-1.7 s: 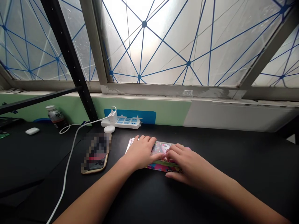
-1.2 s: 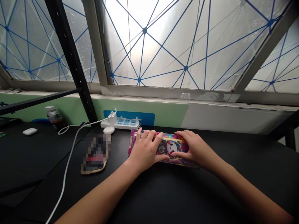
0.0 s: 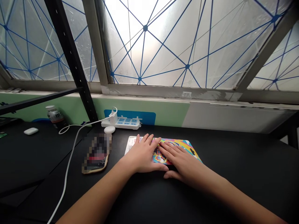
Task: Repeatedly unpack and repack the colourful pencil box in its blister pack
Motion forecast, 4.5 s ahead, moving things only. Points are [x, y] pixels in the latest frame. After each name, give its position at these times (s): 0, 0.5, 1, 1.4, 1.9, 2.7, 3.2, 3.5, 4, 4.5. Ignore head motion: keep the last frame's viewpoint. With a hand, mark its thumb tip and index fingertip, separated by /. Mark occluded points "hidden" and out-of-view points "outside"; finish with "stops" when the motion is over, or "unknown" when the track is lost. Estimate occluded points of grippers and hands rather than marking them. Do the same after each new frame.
colourful pencil box: hidden hidden hidden [158, 148] [158, 148] [159, 145] [158, 143] [157, 142] [157, 142] [180, 189]
printed cardboard backing card: [163, 151] [171, 153] [193, 157] [219, 163] [208, 203] [166, 174] [168, 169] stops
clear plastic blister tray: hidden [156, 153] [156, 153] [156, 153] [156, 153] [162, 145] [161, 144] stops
left hand: [168, 169]/[161, 140] [168, 170]/[160, 139] [166, 159]/[160, 139] [162, 155]/[157, 139] [159, 144]/[156, 140] [155, 146]/[158, 141] [154, 145]/[158, 140] [157, 145]/[159, 139] [149, 143]/[145, 132] [151, 173]/[157, 166]
right hand: [164, 177]/[157, 147] [184, 176]/[173, 149] [168, 174]/[162, 147] [202, 163]/[186, 151] [187, 205]/[166, 187] [143, 184]/[138, 171] [158, 156]/[158, 158] [168, 146]/[168, 139] [168, 146]/[170, 137] [201, 178]/[190, 167]

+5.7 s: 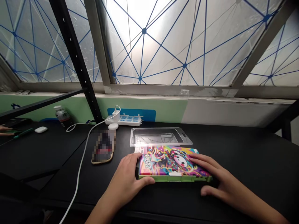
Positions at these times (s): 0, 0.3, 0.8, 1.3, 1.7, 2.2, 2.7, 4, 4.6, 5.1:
colourful pencil box: [172, 167] [176, 166] [172, 165] [168, 161] [169, 166] [170, 164] [168, 139] [154, 133] [149, 140] [151, 142]
printed cardboard backing card: [167, 153] [167, 153] [167, 153] [167, 153] [167, 153] [167, 153] [167, 153] [172, 164] [199, 155] [207, 153]
clear plastic blister tray: [160, 137] [160, 137] [160, 137] [160, 137] [160, 137] [160, 137] [160, 137] [160, 137] [150, 141] [152, 144]
left hand: [150, 178]/[142, 155] [149, 174]/[146, 161] [148, 179]/[139, 145] [147, 174]/[143, 150] [145, 175]/[141, 151] [132, 164]/[136, 149] [151, 148]/[139, 125] [152, 137]/[147, 129] [151, 138]/[147, 139] [153, 141]/[151, 133]
right hand: [200, 187]/[190, 161] [199, 161]/[195, 152] [163, 156]/[162, 153] [166, 150]/[164, 148] outside/[188, 181] [203, 170]/[196, 155] [194, 152]/[192, 134] [167, 160]/[166, 151] [189, 142]/[195, 146] [181, 141]/[184, 142]

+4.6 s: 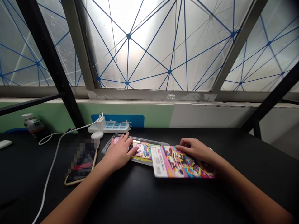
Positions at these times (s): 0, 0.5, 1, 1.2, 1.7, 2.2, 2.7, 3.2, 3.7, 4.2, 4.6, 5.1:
colourful pencil box: [135, 149] [138, 152] [138, 152] [138, 152] [151, 163] [146, 162] [148, 159] [151, 155] [153, 152] [150, 157] [153, 153] [153, 156]
printed cardboard backing card: [186, 162] [193, 159] [202, 160] [201, 161] [198, 166] [186, 165] [153, 164] [161, 166] [152, 151] [150, 163] [153, 154] [153, 151]
clear plastic blister tray: [136, 151] [139, 153] [139, 153] [139, 153] [155, 164] [151, 164] [151, 161] [151, 157] [151, 153] [148, 159] [152, 153] [151, 156]
left hand: [138, 146]/[133, 147] [140, 150]/[138, 141] [140, 152]/[138, 141] [141, 153]/[138, 142] [149, 149]/[150, 142] [121, 130]/[130, 134] [121, 128]/[128, 132] [143, 153]/[141, 148] [149, 157]/[143, 155] [146, 169]/[142, 146] [150, 169]/[149, 141] [141, 162]/[142, 152]
right hand: [176, 148]/[182, 151] [169, 148]/[172, 148] [177, 149]/[179, 148] [174, 149]/[177, 148] [170, 153]/[172, 152] [166, 159]/[164, 146] [131, 157]/[134, 146] [170, 155]/[173, 154] [174, 157]/[173, 153] [168, 173]/[160, 154] [166, 157]/[163, 140] [168, 159]/[168, 153]

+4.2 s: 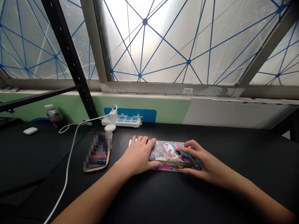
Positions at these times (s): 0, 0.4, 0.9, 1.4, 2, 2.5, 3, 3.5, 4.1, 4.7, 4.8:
colourful pencil box: [165, 154] [169, 149] [170, 152] hidden hidden hidden hidden [159, 150] [163, 148] [159, 146] [159, 145]
printed cardboard backing card: [164, 159] [169, 150] [170, 148] [162, 152] [162, 151] [187, 153] [193, 152] [252, 168] [170, 180] [170, 173] [170, 173]
clear plastic blister tray: [165, 156] [169, 150] [171, 152] hidden hidden [160, 152] [160, 152] [160, 152] [167, 150] [164, 147] [163, 147]
left hand: [161, 165]/[157, 142] [166, 166]/[165, 136] [156, 158]/[158, 148] [163, 166]/[160, 155] [162, 166]/[152, 139] [165, 160]/[158, 136] [160, 154]/[156, 137] [159, 153]/[156, 140] [157, 145]/[161, 144] [158, 149]/[153, 137] [158, 148]/[153, 135]
right hand: [187, 172]/[176, 151] [184, 155]/[180, 137] [188, 157]/[187, 151] [179, 162]/[174, 151] [169, 178]/[162, 148] [195, 166]/[189, 149] [163, 165]/[155, 146] [234, 163]/[223, 148] [137, 203]/[134, 171] [171, 148]/[170, 140] [171, 150]/[169, 140]

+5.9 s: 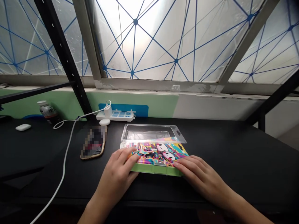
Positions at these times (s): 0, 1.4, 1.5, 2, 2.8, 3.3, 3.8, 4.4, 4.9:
colourful pencil box: [155, 161] [162, 160] [162, 159] [157, 158] [159, 163] [158, 160] [159, 135] [151, 134] [146, 130]
printed cardboard backing card: [154, 149] [154, 149] [154, 149] [154, 149] [154, 149] [154, 149] [154, 149] [151, 155] [157, 155]
left hand: [135, 165]/[140, 158] [137, 167]/[135, 162] [136, 165]/[133, 155] [135, 170]/[125, 140] [134, 164]/[128, 145] [126, 159]/[122, 141] [143, 144]/[133, 121] [143, 135]/[138, 127] [147, 134]/[141, 125]
right hand: [188, 173]/[175, 165] [185, 151]/[182, 146] [182, 150]/[179, 147] [151, 148]/[153, 150] [190, 173]/[188, 149] [187, 172]/[186, 154] [183, 145]/[182, 131] [161, 151]/[158, 140] [160, 180]/[151, 165]

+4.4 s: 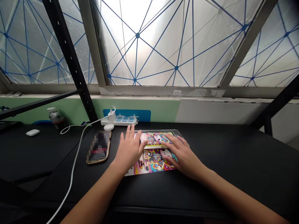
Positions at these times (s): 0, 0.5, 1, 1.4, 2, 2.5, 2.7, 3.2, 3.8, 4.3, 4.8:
colourful pencil box: [154, 139] [150, 135] [150, 135] [150, 135] [150, 135] [150, 135] [150, 135] [156, 141] [154, 140] hidden hidden
printed cardboard backing card: [156, 160] [161, 160] [165, 166] [175, 159] [192, 142] [203, 142] [207, 142] [199, 146] [192, 146] [158, 142] [159, 142]
left hand: [147, 140]/[141, 131] [150, 138]/[144, 130] [148, 137]/[146, 130] [147, 137]/[145, 133] [148, 141]/[145, 135] [148, 141]/[145, 136] [147, 141]/[145, 136] [155, 143]/[154, 139] [137, 124]/[140, 125] [130, 122]/[138, 124] [150, 142]/[148, 132]
right hand: [165, 156]/[161, 144] [164, 186]/[155, 170] [163, 158]/[166, 156] [172, 143]/[178, 146] [181, 133]/[181, 135] [184, 134]/[187, 136] [187, 133]/[189, 135] [179, 136]/[182, 139] [182, 142]/[182, 141] [144, 138]/[145, 136] [166, 137]/[172, 138]

